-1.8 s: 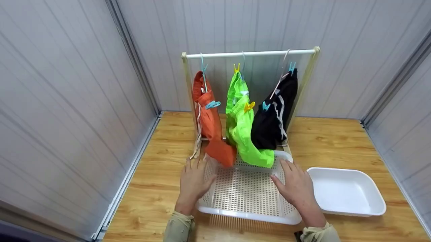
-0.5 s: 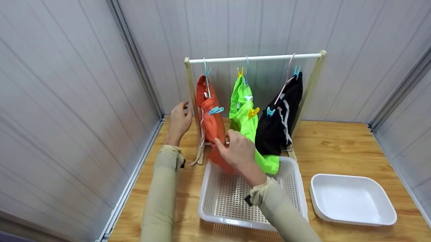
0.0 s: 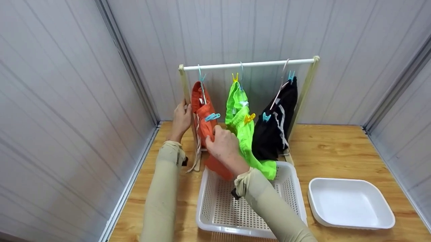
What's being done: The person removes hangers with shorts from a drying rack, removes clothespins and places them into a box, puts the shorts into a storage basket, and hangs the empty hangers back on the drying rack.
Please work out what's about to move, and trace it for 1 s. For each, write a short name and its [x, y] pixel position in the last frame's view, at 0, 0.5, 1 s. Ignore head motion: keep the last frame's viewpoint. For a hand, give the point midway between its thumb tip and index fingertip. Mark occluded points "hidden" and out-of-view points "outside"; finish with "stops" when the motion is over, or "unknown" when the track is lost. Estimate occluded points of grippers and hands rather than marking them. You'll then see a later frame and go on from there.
blue clothespin: [212, 117] [216, 115] [220, 111]
right hand: [209, 135] [211, 127] [214, 125]

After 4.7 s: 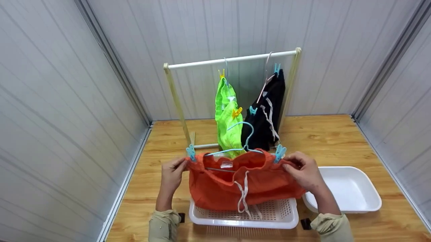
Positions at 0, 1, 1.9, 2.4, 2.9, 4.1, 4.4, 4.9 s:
orange shorts: [242, 182] [237, 190] [235, 192] [231, 192] [233, 191] [231, 192] [229, 192] [222, 190]
light blue wire hanger: [239, 152] [229, 170] [229, 175] [229, 173] [231, 175] [233, 176] [233, 176] [238, 171]
blue clothespin: [279, 154] [262, 174] [262, 179] [267, 177] [311, 170] [310, 184] stops
blue clothespin: [191, 153] [184, 167] [185, 172] [186, 170] [187, 170] [189, 170] [189, 169] [200, 159]
left hand: [187, 159] [179, 172] [179, 176] [180, 175] [179, 173] [177, 173] [176, 173] [183, 165]
right hand: [281, 161] [261, 180] [261, 175] [268, 176] [310, 168] [314, 162] [305, 150] [274, 151]

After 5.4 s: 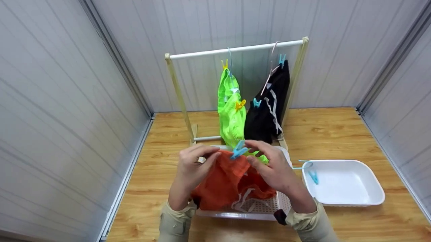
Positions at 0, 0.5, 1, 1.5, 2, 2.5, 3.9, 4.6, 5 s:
light blue wire hanger: [264, 169] [270, 169] [268, 169] [265, 169] [260, 169] [257, 169] [254, 169] [252, 168] [249, 159]
blue clothespin: [238, 150] [252, 152] [272, 142] [315, 145] [337, 152] [331, 160] hidden [325, 179] [325, 179]
left hand: [218, 151] [232, 151] [228, 148] [222, 147] [212, 147] [208, 148] [200, 149] [196, 151] [187, 150]
right hand: [243, 148] [252, 148] [272, 141] [316, 141] [334, 145] [329, 154] [292, 163] [264, 180] [264, 169]

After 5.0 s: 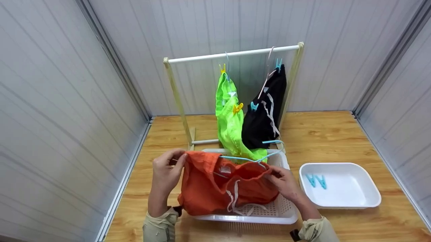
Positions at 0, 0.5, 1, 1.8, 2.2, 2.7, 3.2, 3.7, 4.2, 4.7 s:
orange shorts: [227, 184] [231, 184] [233, 184] [235, 192] [236, 193] [234, 192] [232, 192] [232, 191] [228, 185] [228, 187]
light blue wire hanger: [246, 162] [242, 155] [239, 154] [235, 172] [233, 171] [228, 172] [226, 169] [229, 165] [228, 163] [225, 165]
left hand: [185, 153] [185, 153] [197, 157] [207, 172] [205, 172] [200, 173] [195, 171] [201, 164] [217, 160] [211, 162]
right hand: [261, 172] [268, 158] [265, 155] [256, 171] [250, 170] [246, 172] [258, 171] [261, 169] [257, 168] [268, 169]

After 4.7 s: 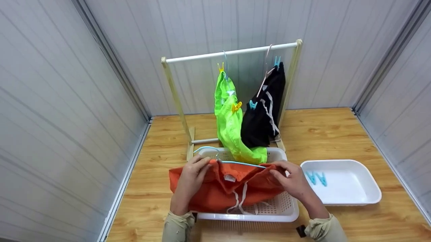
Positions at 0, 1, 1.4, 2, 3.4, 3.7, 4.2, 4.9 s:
orange shorts: [228, 186] [229, 186] [230, 185] [230, 185] [241, 187] [241, 189] [239, 191] [238, 192]
light blue wire hanger: [224, 165] [220, 163] [221, 161] [228, 162] [283, 162] [274, 165] [269, 165] [270, 166]
left hand: [211, 162] [206, 160] [206, 158] [215, 157] [256, 153] [246, 163] [217, 168] [212, 185]
right hand: [267, 168] [278, 167] [278, 169] [279, 170] [337, 159] [324, 160] [320, 157] [324, 157]

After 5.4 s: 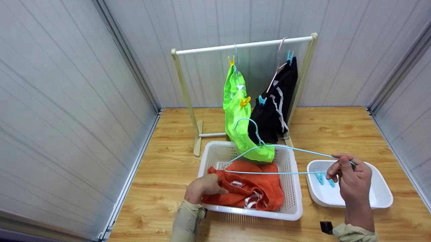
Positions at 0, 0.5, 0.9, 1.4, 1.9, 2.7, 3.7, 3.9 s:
light blue wire hanger: [276, 158] [270, 154] [261, 142] [235, 107] [213, 88] [193, 96] [191, 93] [191, 93]
left hand: [222, 190] [217, 172] [188, 122] [175, 79] [180, 75] stops
right hand: [335, 156] [332, 154] [321, 149] [273, 123] [231, 103] [199, 126] [242, 117] [243, 111]

